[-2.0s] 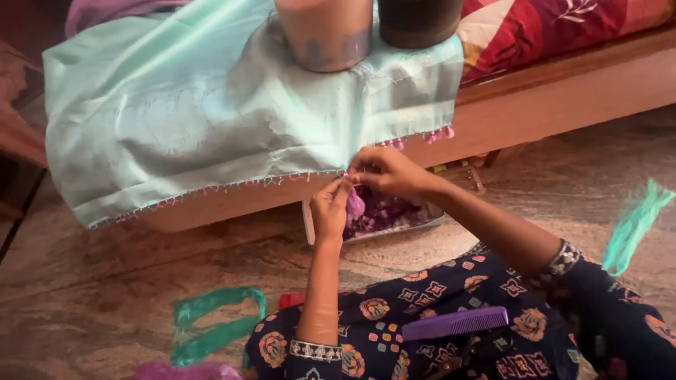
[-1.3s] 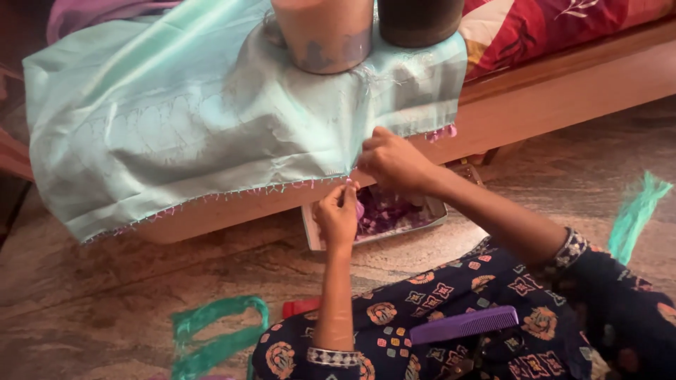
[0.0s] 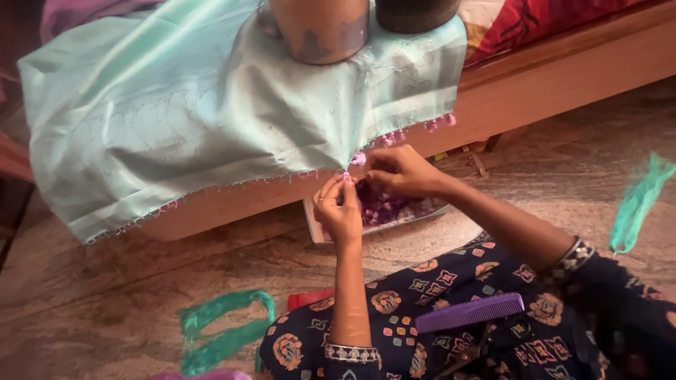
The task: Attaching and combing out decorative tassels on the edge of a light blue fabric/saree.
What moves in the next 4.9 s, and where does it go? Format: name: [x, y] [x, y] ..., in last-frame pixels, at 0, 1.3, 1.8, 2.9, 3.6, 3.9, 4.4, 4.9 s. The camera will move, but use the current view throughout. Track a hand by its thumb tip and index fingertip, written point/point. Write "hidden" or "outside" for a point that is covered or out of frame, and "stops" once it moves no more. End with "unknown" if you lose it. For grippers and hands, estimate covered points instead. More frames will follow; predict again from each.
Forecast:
short lilac thread bundle: hidden [365, 203] [364, 199] [359, 202] [365, 200] [362, 193] [367, 193] [370, 188]
left hand: [350, 182]/[352, 180] [354, 181]/[356, 178] [352, 181]/[352, 179] [346, 183]/[349, 180] [350, 180]/[355, 183] [356, 176]/[356, 179] [364, 173]/[356, 171] [352, 168]/[351, 164]
right hand: [371, 176]/[372, 175] [366, 178]/[362, 173] [385, 179]/[390, 179] [350, 183]/[346, 176] [377, 180]/[370, 177] [362, 167]/[364, 163] [365, 161]/[361, 164] [368, 159]/[364, 160]

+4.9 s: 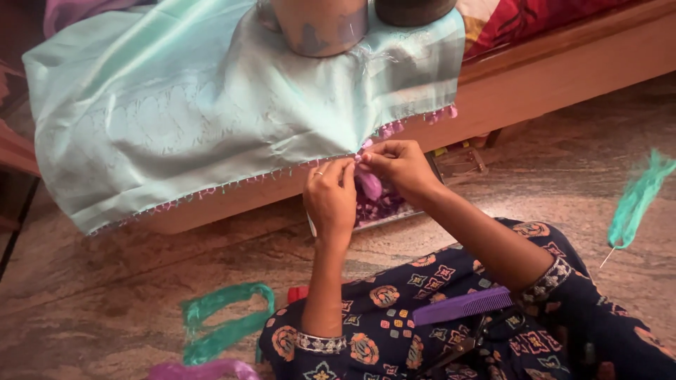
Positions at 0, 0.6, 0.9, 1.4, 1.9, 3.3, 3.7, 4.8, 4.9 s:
left hand: [352, 164]/[350, 160] [359, 165]/[358, 158] [354, 162]/[351, 159] [352, 162]/[352, 160] [352, 160]/[355, 162] [345, 161]/[347, 167] [363, 165]/[362, 161] [342, 163]/[338, 167] [348, 172]/[339, 161]

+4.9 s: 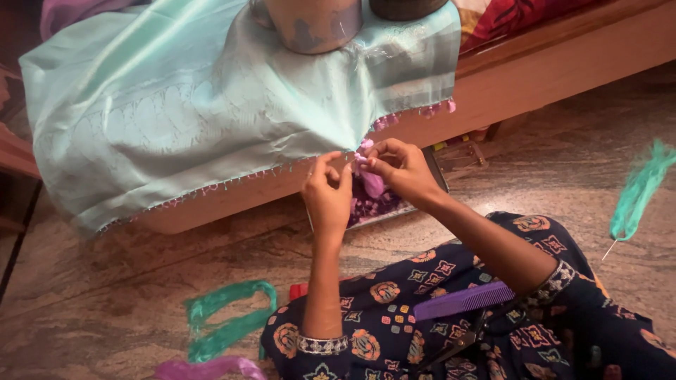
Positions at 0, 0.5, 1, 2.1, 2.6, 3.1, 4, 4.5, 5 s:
light blue saree: [227, 97] [221, 100] [229, 97] [226, 100] [228, 98] [224, 103] [234, 95] [246, 94] [250, 84]
short lilac thread bundle: [372, 183] [363, 185] [365, 184] [357, 183] [361, 180] [360, 179] [337, 157] [348, 178] [335, 159]
black-handled scissors: [468, 340] [468, 340] [468, 340] [468, 340] [468, 340] [468, 340] [468, 340] [468, 340] [478, 319]
left hand: [348, 168]/[339, 156] [354, 156]/[354, 153] [347, 151]/[346, 152] [345, 155]/[347, 157] [346, 157]/[347, 157] [331, 151]/[349, 166] [333, 158]/[324, 143] [326, 148]/[321, 159] [328, 151]/[323, 155]
right hand: [369, 162]/[369, 159] [364, 157]/[363, 158] [359, 147]/[364, 135] [357, 163]/[355, 153] [362, 156]/[363, 155] [359, 145]/[360, 144] [469, 310]/[469, 305] [491, 328]/[482, 325] [496, 326]/[494, 312]

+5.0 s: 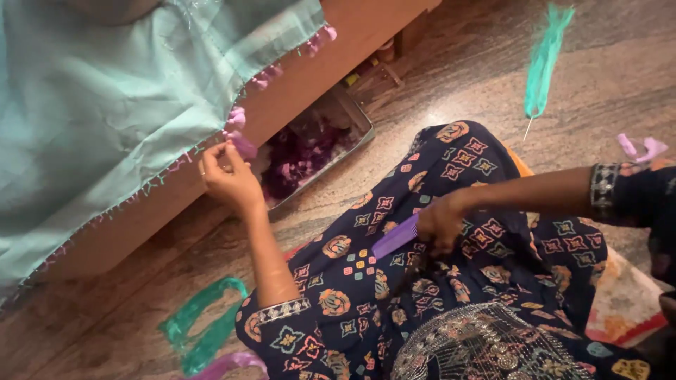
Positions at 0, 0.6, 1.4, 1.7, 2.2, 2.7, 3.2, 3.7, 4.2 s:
light blue saree: [95, 95] [107, 87] [92, 94] [90, 101] [91, 111] [84, 115] [78, 118] [75, 129] [59, 127]
short lilac thread bundle: [243, 146] [249, 145] [249, 149] [264, 157] [255, 148] [254, 148] [256, 151] [257, 161] [262, 181]
black-handled scissors: [418, 264] [427, 250] [338, 154] [331, 163] [318, 157] [320, 160] [333, 144] [316, 135] [311, 125]
left hand: [228, 142]/[226, 147] [229, 137]/[231, 143] [224, 142]/[230, 141] [222, 145]/[228, 145] [227, 145]/[231, 146] [214, 149]/[217, 148] [230, 140]/[234, 133] [233, 142]/[244, 141] [238, 152]/[251, 147]
right hand: [453, 253]/[450, 240] [460, 234]/[441, 230] [372, 178]/[390, 179] [362, 176]/[386, 177] [351, 167]/[378, 168] [353, 171]/[376, 171] [369, 159]/[396, 159] [358, 153]/[383, 142] [365, 148]/[376, 112]

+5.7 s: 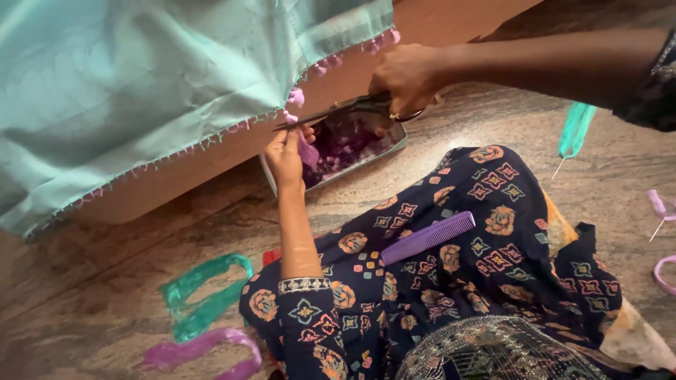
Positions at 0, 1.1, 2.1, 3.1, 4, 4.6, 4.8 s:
light blue saree: [137, 65] [161, 74] [161, 74] [155, 65] [148, 69] stops
short lilac thread bundle: [307, 151] [312, 151] [346, 291] stops
black-handled scissors: [351, 107] [427, 289] hidden hidden hidden hidden hidden
left hand: [294, 125]/[304, 124] [291, 134]/[302, 129] [304, 157]/[300, 156] [283, 109]/[287, 106] [286, 107]/[287, 105] [278, 104]/[281, 106] [265, 99]/[276, 105]
right hand: [383, 136]/[388, 106] [343, 196]/[343, 156] [374, 239]/[376, 248] [365, 245]/[360, 249] [385, 55]/[382, 68] [416, 3]/[415, 7] [400, 23]/[394, 30]

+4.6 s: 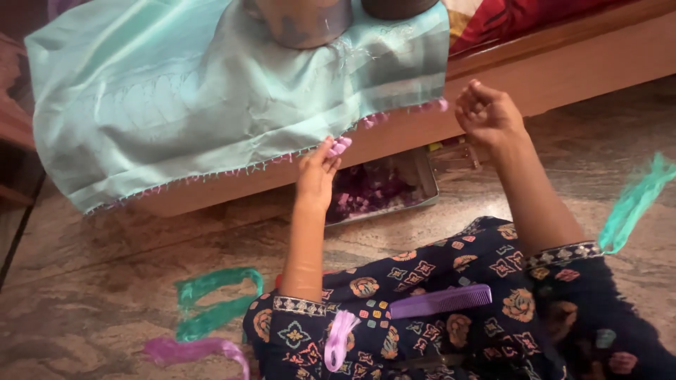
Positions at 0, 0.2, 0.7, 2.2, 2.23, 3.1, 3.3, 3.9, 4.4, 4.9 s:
light blue saree: [224, 87] [223, 89] [233, 88] [236, 88] [235, 88] [305, 88] stops
green thread bundle with needle: [634, 206] [634, 206] [634, 206] [634, 206] [634, 206] [634, 206] [634, 206] outside [662, 191] [593, 224]
left hand: [327, 143]/[329, 145] [317, 136]/[325, 143] [339, 147]/[343, 145] [359, 145]/[364, 141] [360, 145]/[364, 140] [353, 187]/[362, 180] [344, 217]/[350, 211] [337, 237]/[344, 231] [453, 223]/[459, 211] [438, 254]/[446, 244]
right hand: [477, 80]/[475, 83] [458, 94]/[450, 98] [463, 88]/[459, 89] [480, 93]/[479, 98] [481, 92]/[479, 98] [521, 144]/[510, 145] [579, 200]/[573, 197] [617, 237]/[629, 248] [591, 211]/[575, 210] [460, 254]/[456, 246]

